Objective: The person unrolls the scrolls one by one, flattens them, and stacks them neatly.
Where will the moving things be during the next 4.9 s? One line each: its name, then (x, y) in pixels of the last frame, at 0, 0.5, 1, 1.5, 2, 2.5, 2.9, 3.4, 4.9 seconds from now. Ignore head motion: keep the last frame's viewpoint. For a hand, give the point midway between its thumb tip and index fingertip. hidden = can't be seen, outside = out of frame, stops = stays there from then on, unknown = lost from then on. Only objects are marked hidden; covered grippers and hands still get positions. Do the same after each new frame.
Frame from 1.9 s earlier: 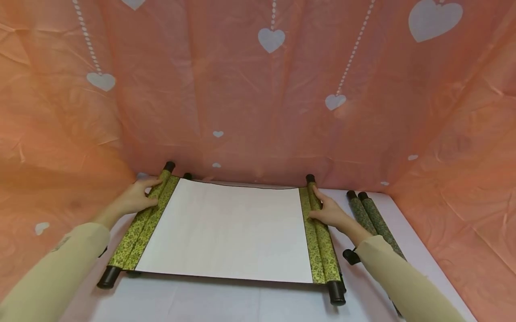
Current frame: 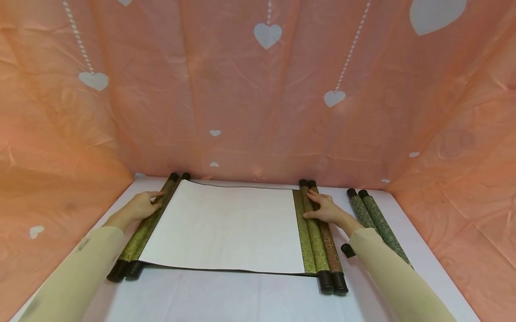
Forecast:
dark green patterned scroll: (380, 240) (380, 240) (380, 240) (380, 240) (380, 240) (380, 240) (380, 240) (382, 245) (350, 203)
left hand: (159, 199) (159, 205) (169, 216) (220, 213) (291, 214) (343, 227) (364, 238) (373, 246) (341, 205)
right hand: (303, 204) (305, 211) (309, 226) (332, 217) (379, 220) (389, 231) (389, 236) (387, 236) (359, 198)

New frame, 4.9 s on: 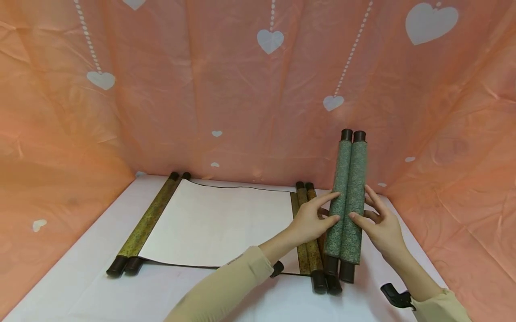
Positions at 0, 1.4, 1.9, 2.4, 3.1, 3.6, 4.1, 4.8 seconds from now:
dark green patterned scroll: (347, 204) (264, 220) (264, 222) (265, 222) (268, 220) (267, 219) (268, 219) (264, 216)
left hand: (338, 206) (258, 196) (254, 199) (260, 200) (248, 197) (251, 198) (245, 195) (232, 191)
right hand: (355, 199) (269, 215) (275, 213) (271, 213) (288, 207) (284, 207) (294, 205) (295, 203)

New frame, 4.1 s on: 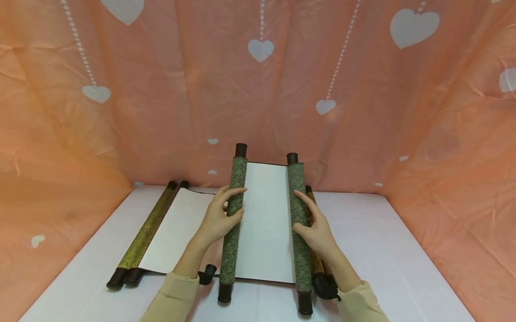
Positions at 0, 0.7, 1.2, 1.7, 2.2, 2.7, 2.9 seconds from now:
left hand: (242, 200) (229, 197) (229, 198) (215, 199) (218, 201) (208, 200) (206, 201)
right hand: (292, 208) (292, 206) (300, 204) (313, 204) (301, 201) (312, 201) (315, 203)

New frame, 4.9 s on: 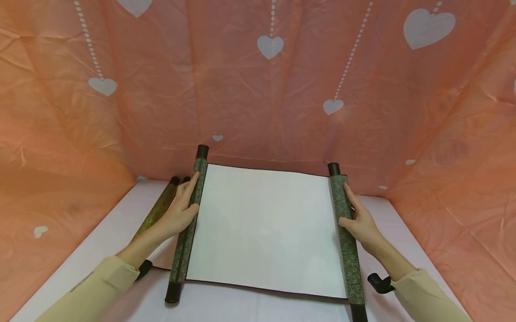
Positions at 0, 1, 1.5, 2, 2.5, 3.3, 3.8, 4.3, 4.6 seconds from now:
dark green patterned scroll: (267, 229) (269, 235) (272, 237) (272, 236) (271, 237) (270, 239) (258, 233) (241, 232) (234, 232)
left hand: (194, 188) (191, 193) (189, 196) (191, 197) (187, 197) (182, 197) (170, 192) (161, 192) (159, 194)
right hand: (339, 201) (346, 203) (352, 204) (346, 207) (355, 207) (357, 209) (344, 205) (325, 205) (315, 204)

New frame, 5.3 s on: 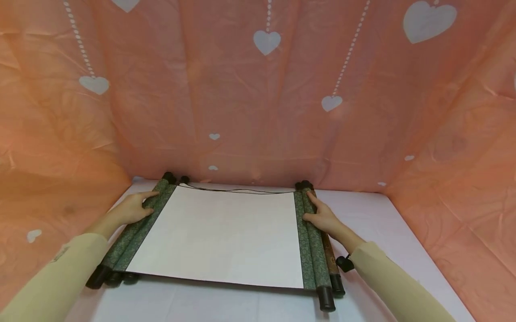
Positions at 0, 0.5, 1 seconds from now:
right hand: (303, 203) (294, 199) (289, 200)

